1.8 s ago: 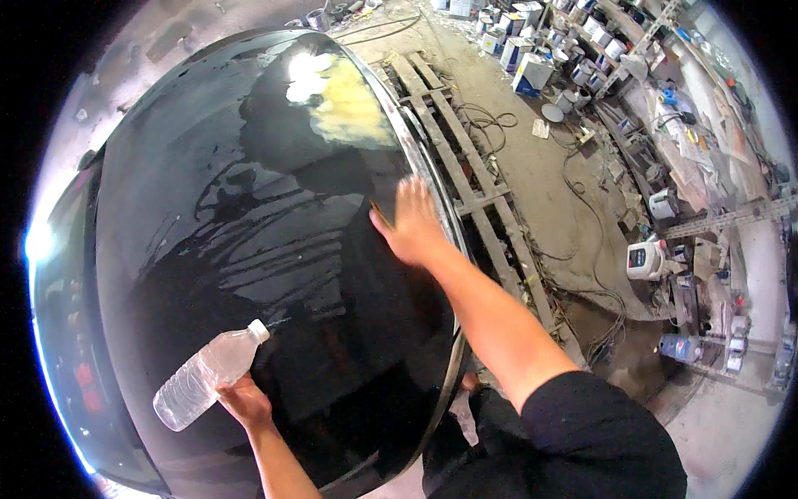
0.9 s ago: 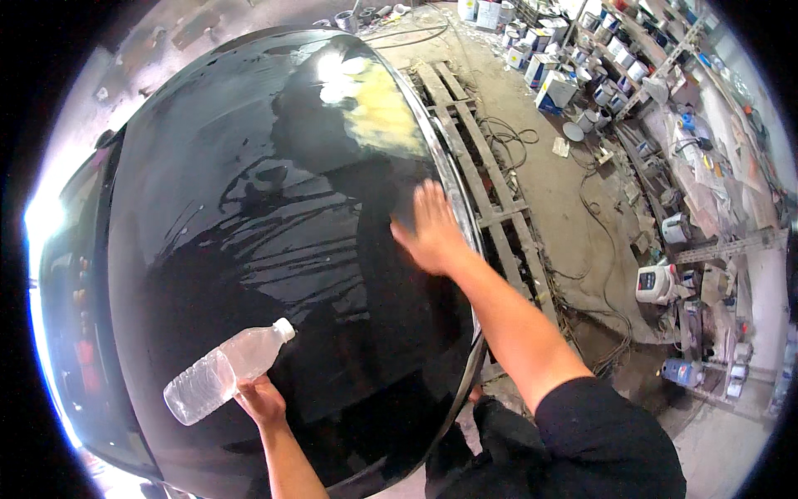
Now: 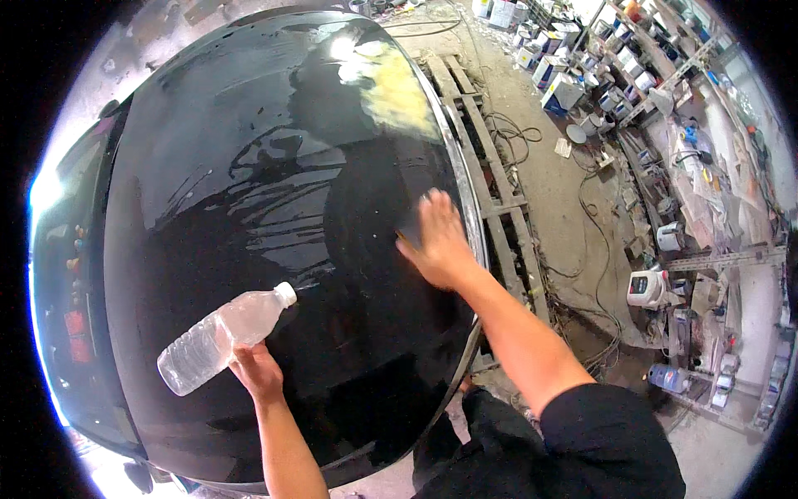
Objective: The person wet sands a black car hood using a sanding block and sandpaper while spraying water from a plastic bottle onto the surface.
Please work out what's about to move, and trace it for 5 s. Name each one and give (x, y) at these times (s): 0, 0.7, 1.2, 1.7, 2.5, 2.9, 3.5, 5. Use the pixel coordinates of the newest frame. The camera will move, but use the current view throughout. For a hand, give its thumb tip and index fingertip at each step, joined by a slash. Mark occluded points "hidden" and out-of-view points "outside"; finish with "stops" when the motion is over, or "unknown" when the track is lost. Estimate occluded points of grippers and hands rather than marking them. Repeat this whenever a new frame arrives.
clear plastic water bottle with white cap: (224, 339) (215, 349) (213, 353) (216, 354) (217, 349) (218, 346) (212, 347) (159, 360)
folded black sandpaper with tan backing: (415, 228) (372, 347) (392, 324) (403, 285) (409, 151) (416, 199) (435, 330) (268, 361)
left hand: (234, 350)/(225, 312) (227, 360)/(219, 323) (224, 365)/(216, 327) (228, 367)/(217, 330) unknown
right hand: (399, 245)/(426, 201) (365, 368)/(369, 307) (382, 340)/(396, 281) (388, 307)/(413, 251) (397, 153)/(429, 139) (401, 196)/(436, 172) (417, 345)/(453, 304) (270, 385)/(263, 327)

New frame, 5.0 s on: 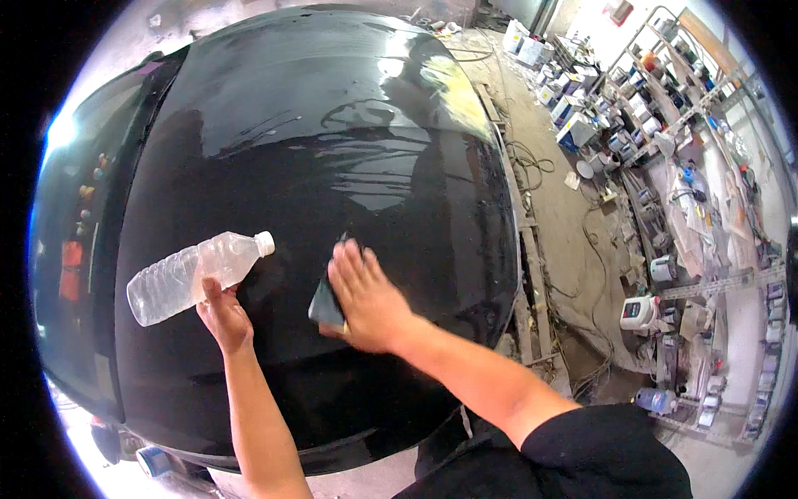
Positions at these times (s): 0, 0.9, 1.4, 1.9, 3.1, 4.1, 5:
clear plastic water bottle with white cap: (197, 276) (177, 279) (176, 281) (178, 282) (158, 292) (155, 296) (157, 285)
folded black sandpaper with tan backing: (332, 298) (272, 288) (260, 277) (261, 275) (282, 219) (264, 179) (406, 140)
left hand: (202, 282)/(208, 256) (180, 281)/(186, 258) (181, 279)/(185, 257) (183, 279)/(186, 259) (153, 282)/(164, 269) (151, 288)/(160, 275) (155, 283)/(164, 268)
right hand: (326, 325)/(337, 262) (270, 306)/(266, 249) (261, 294)/(256, 237) (264, 296)/(262, 237) (276, 244)/(272, 190) (257, 198)/(264, 152) (396, 152)/(419, 130)

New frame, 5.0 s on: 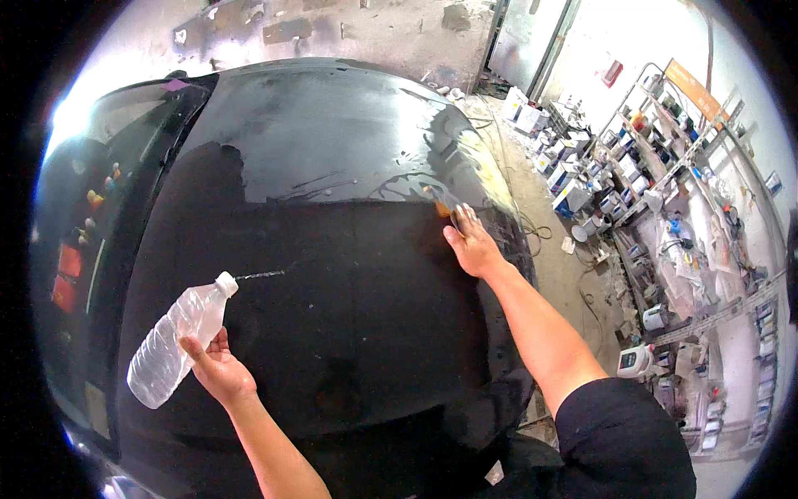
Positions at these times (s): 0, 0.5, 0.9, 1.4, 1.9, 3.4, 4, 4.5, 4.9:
clear plastic water bottle with white cap: (180, 341) (180, 336) (315, 315) (340, 331) (227, 337) (213, 314) (210, 318) stops
folded black sandpaper with tan backing: (451, 217) (464, 274) (400, 322) (415, 333) (461, 293) (469, 271) (405, 233) (372, 253) (376, 236)
left hand: (180, 339)/(185, 321) (177, 342)/(192, 314) (282, 331)/(318, 288) (315, 347)/(358, 309) (224, 339)/(244, 310) (215, 314)/(226, 296) (211, 319)/(221, 303) stops
right hand: (446, 230)/(461, 208) (493, 283)/(470, 264) (418, 321)/(396, 302) (411, 342)/(408, 310) (455, 306)/(451, 285) (453, 287)/(479, 248) (392, 246)/(419, 207) (363, 270)/(383, 222) (365, 254)/(383, 209)

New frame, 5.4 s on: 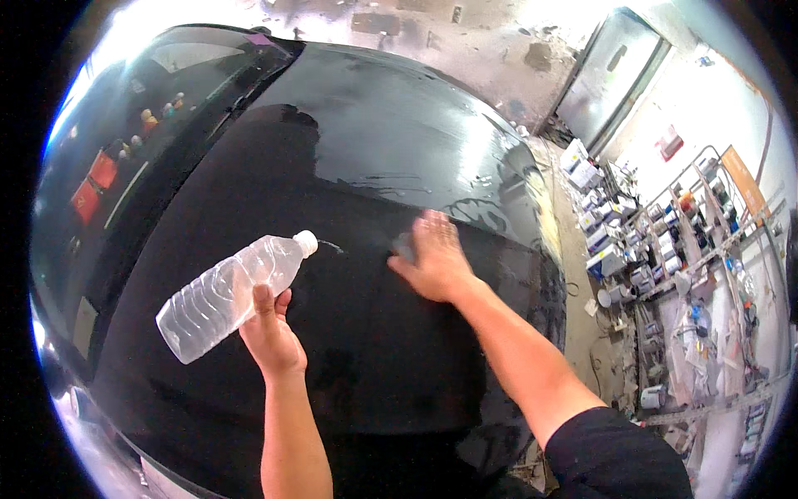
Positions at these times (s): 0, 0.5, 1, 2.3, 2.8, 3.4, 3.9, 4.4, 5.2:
clear plastic water bottle with white cap: (233, 296) (220, 311) (215, 319) (194, 317) (142, 340) (161, 334) (163, 332) (151, 344) (141, 374)
folded black sandpaper with tan backing: (410, 246) (383, 249) (353, 249) (290, 313) (300, 391) (405, 304) (403, 286) (330, 246) (254, 316)
left hand: (253, 284)/(249, 267) (246, 287)/(226, 279) (238, 288)/(218, 287) (215, 288)/(204, 284) (153, 340)/(159, 317) (163, 345)/(180, 322) (165, 343)/(179, 317) (164, 336)/(170, 319) (151, 347)/(142, 338)
right hand: (395, 262)/(425, 219) (372, 272)/(389, 219) (341, 273)/(351, 214) (286, 332)/(288, 269) (300, 413)/(291, 347) (387, 322)/(414, 271) (386, 301)/(412, 255) (314, 268)/(337, 217) (251, 324)/(243, 266)

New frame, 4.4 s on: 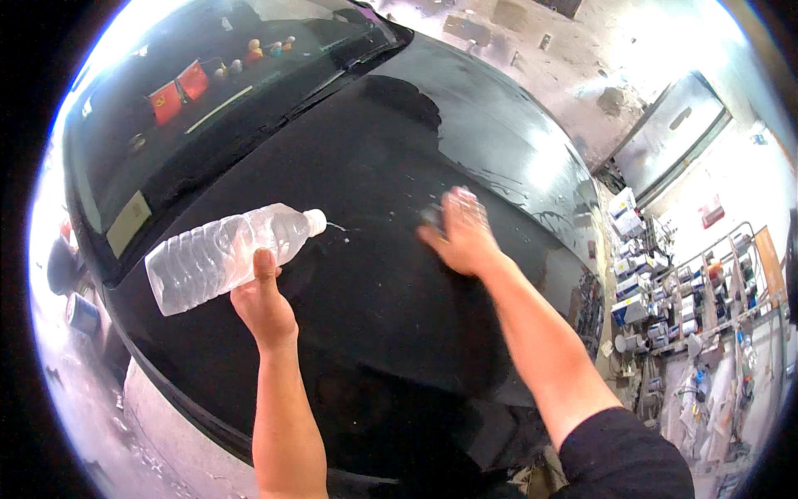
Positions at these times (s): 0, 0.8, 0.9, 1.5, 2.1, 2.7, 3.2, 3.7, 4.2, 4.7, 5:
clear plastic water bottle with white cap: (231, 256) (201, 286) (204, 285) (219, 284) (197, 293) (163, 311) (146, 310) (196, 266) (226, 253) (227, 250) (233, 248)
folded black sandpaper with tan backing: (438, 217) (347, 261) (373, 236) (371, 131) (330, 184) (265, 313) (250, 313) (306, 320) (363, 329) (391, 332) (543, 285)
left hand: (258, 249)/(257, 237) (235, 256)/(213, 249) (242, 253)/(216, 246) (242, 259)/(218, 249) (222, 267)/(203, 258) (181, 280)/(164, 276) (160, 289)/(160, 279) (214, 260)/(220, 249) (234, 258)/(244, 242) (230, 259)/(236, 235) (242, 258)/(239, 233)
right hand: (420, 232)/(447, 194) (342, 268)/(347, 211) (362, 242)/(373, 191) (339, 148)/(363, 119) (323, 202)/(329, 159) (275, 325)/(251, 271) (256, 326)/(242, 272) (320, 328)/(318, 274) (374, 334)/(386, 284) (401, 340)/(419, 290) (518, 286)/(545, 273)

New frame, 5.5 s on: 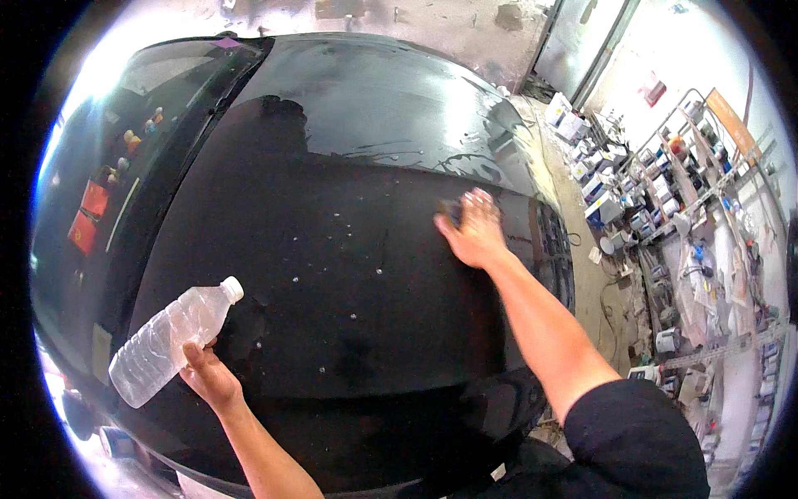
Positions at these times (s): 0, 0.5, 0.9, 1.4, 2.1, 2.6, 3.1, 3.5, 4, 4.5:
clear plastic water bottle with white cap: (173, 342) (172, 350) (172, 349) (164, 364) (164, 351) (169, 354) (445, 412) (557, 415) (531, 443) (425, 454)
folded black sandpaper with tan backing: (454, 213) (353, 257) (233, 231) (206, 298) (308, 326) (561, 310) (558, 360) (598, 364) (566, 394) (446, 489)
left hand: (182, 346)/(177, 322) (181, 352)/(174, 329) (185, 344)/(170, 328) (174, 352)/(168, 336) (173, 350)/(168, 328) (190, 343)/(180, 325) (500, 387)/(450, 356) (596, 400)/(546, 368) (541, 429)/(503, 427) (387, 449)/(362, 422)
right hand: (426, 226)/(456, 197) (337, 275)/(349, 215) (229, 255)/(245, 198) (210, 306)/(210, 257) (322, 337)/(306, 284) (564, 318)/(561, 306) (577, 364)/(561, 352) (600, 392)/(576, 367) (573, 389)/(568, 332) (431, 471)/(420, 448)

